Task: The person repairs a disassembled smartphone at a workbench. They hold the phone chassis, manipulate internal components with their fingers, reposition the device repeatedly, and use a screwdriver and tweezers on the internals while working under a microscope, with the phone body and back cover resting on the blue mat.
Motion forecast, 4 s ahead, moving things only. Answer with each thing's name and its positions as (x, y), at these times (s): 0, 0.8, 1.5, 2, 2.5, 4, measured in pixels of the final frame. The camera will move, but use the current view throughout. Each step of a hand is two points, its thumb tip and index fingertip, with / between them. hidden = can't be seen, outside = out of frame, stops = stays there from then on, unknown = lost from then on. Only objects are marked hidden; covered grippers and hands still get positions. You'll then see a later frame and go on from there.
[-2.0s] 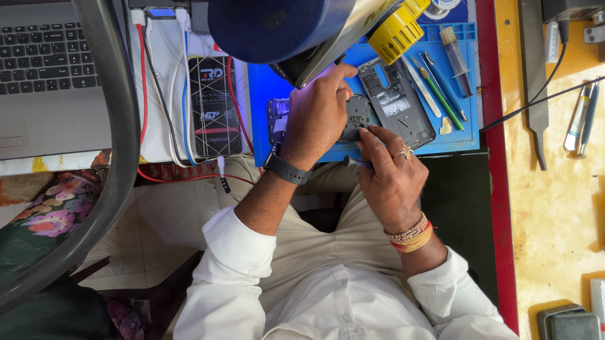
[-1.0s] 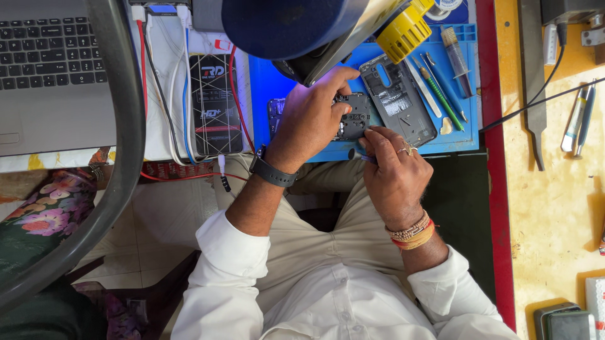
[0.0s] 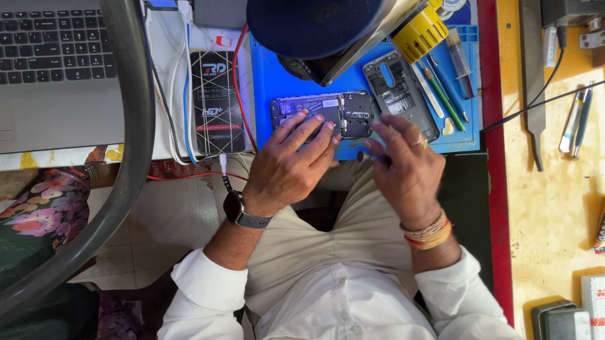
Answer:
dark precision screwdriver: (376, 159) (382, 136) (384, 124) (383, 118) (377, 117) (361, 125)
left hand: (335, 158)/(335, 138) (339, 165)/(338, 138) (339, 164)/(338, 139) (339, 164)/(337, 138) (337, 164)/(338, 138) (359, 172)/(357, 141)
right hand: (369, 143)/(374, 123) (373, 139)/(358, 115) (370, 135)/(357, 109) (369, 128)/(357, 109) (364, 130)/(357, 108) (363, 128)/(342, 104)

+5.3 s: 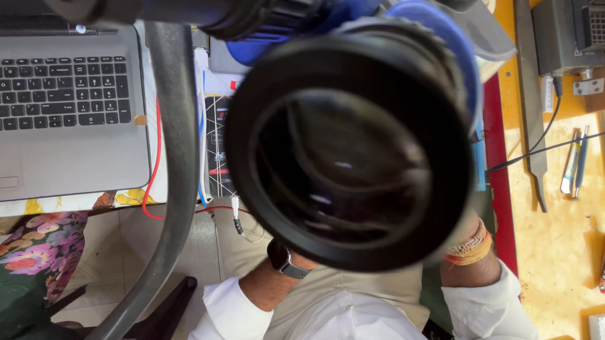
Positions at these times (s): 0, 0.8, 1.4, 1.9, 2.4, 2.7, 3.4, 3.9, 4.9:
dark precision screwdriver: hidden (374, 162) hidden hidden hidden (371, 203) (364, 204) stops
left hand: (348, 214)/(349, 190) (369, 199)/(372, 164) (342, 194)/(333, 148) (317, 177)/(312, 157) (317, 199)/(314, 178) (324, 184)/(342, 159) (352, 162)/(349, 157) (353, 158)/(339, 164) (353, 158)/(338, 164)
right hand: (376, 163)/(367, 145) (389, 162)/(383, 140) (381, 176)/(381, 152) (381, 189)/(384, 164) (383, 204)/(382, 183) (388, 193)/(369, 168) (375, 181)/(355, 165) (377, 191)/(362, 162) (374, 189)/(367, 157)

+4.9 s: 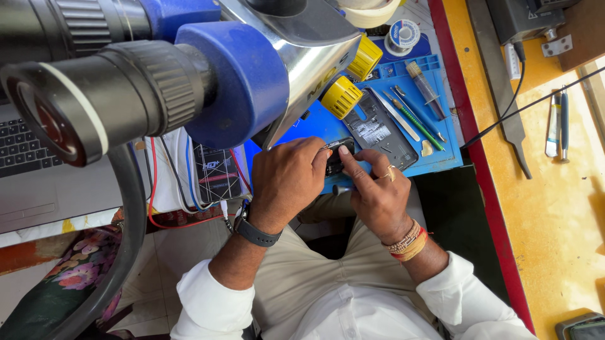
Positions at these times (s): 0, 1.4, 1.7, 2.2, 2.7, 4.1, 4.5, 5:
opened smartphone chassis: (317, 164) (321, 216) (321, 218) (329, 222) (320, 222) (305, 171) (306, 163) (303, 162)
dark precision screwdriver: (349, 190) (373, 175) (371, 185) (367, 181) (367, 185) (357, 184) (342, 183) (339, 180)
left hand: (328, 151)/(315, 159) (321, 191)/(311, 201) (311, 189)/(307, 205) (306, 189)/(312, 210) (308, 194)/(298, 219) (318, 190)/(326, 152) (319, 179)/(329, 147) (323, 175)/(329, 145)
right hand: (359, 179)/(341, 149) (340, 181)/(333, 169) (341, 188)/(338, 183) (340, 187)/(333, 178) (338, 189)/(332, 179) (340, 180)/(342, 166) (344, 176)/(332, 157) (347, 171)/(333, 153)

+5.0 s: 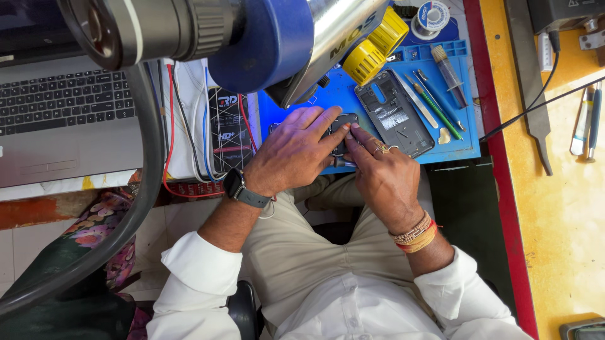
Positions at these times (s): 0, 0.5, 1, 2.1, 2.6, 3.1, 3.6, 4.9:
dark precision screwdriver: (350, 163) (353, 162) (411, 156) (443, 123) (449, 116) (440, 110) (445, 112) (404, 150)
left hand: (334, 157)/(344, 126) (340, 150)/(344, 122) (345, 146)/(342, 106) (352, 144)/(346, 131) (351, 145)/(344, 129) (352, 145)/(347, 129) (350, 142)/(348, 128) (355, 140)/(353, 127)
right hand: (358, 155)/(347, 135) (353, 152)/(347, 138) (392, 142)/(398, 127) (431, 125)/(480, 98) (440, 114)/(490, 91) (429, 109)/(471, 82) (433, 113)/(474, 87) (398, 152)/(433, 131)

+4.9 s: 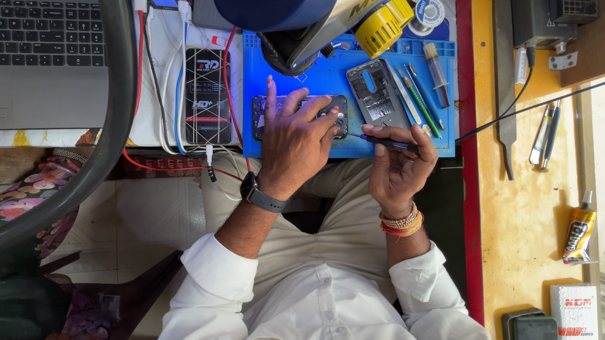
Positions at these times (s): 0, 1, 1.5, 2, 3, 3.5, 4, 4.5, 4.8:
dark precision screwdriver: (386, 142) (365, 124) (367, 122) (368, 120) (370, 119) (366, 121) (444, 114) (417, 99) (418, 93)
left hand: (337, 128)/(337, 114) (337, 123)/(336, 115) (339, 127)/(339, 114) (341, 126)/(339, 116) (358, 165)/(336, 109) (351, 158)/(334, 111) (336, 155)/(329, 115) (337, 164)/(329, 116) (338, 164)/(331, 118)
right hand: (379, 144)/(416, 126) (353, 130)/(374, 90) (349, 124)/(365, 89) (359, 120)/(373, 82) (359, 119)/(372, 86) (352, 127)/(373, 91) (424, 110)/(491, 95) (402, 100)/(451, 71) (401, 94)/(450, 63)

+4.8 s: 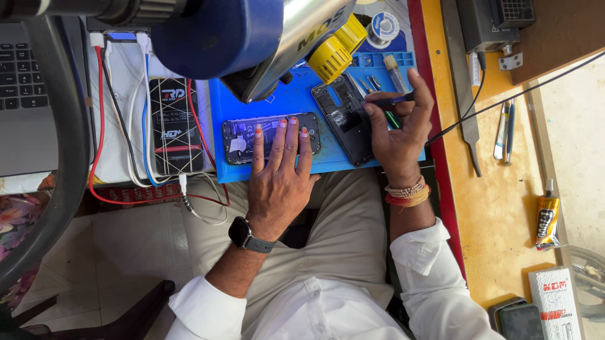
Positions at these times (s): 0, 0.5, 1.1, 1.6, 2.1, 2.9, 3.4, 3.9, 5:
opened smartphone chassis: (270, 139) (273, 138) (274, 139) (275, 138) (282, 137) stops
dark precision screwdriver: (386, 102) (388, 89) (381, 98) (386, 100) (338, 114) (340, 113) (336, 111) (322, 96) (316, 89)
left hand: (318, 177)/(305, 133) (319, 177)/(307, 132) (320, 176)/(307, 131) (322, 174)/(307, 131) (319, 161)/(311, 127) (319, 163)/(311, 131) (322, 164)/(312, 130) (330, 175)/(314, 132) (313, 181)/(313, 133)
right hand: (370, 104)/(411, 72) (375, 91)/(410, 63) (366, 99)/(404, 66) (368, 102)/(410, 70) (323, 112)/(356, 89) (326, 112)/(360, 87) (324, 111)/(354, 84) (308, 98)/(313, 79) (305, 96)/(310, 73)

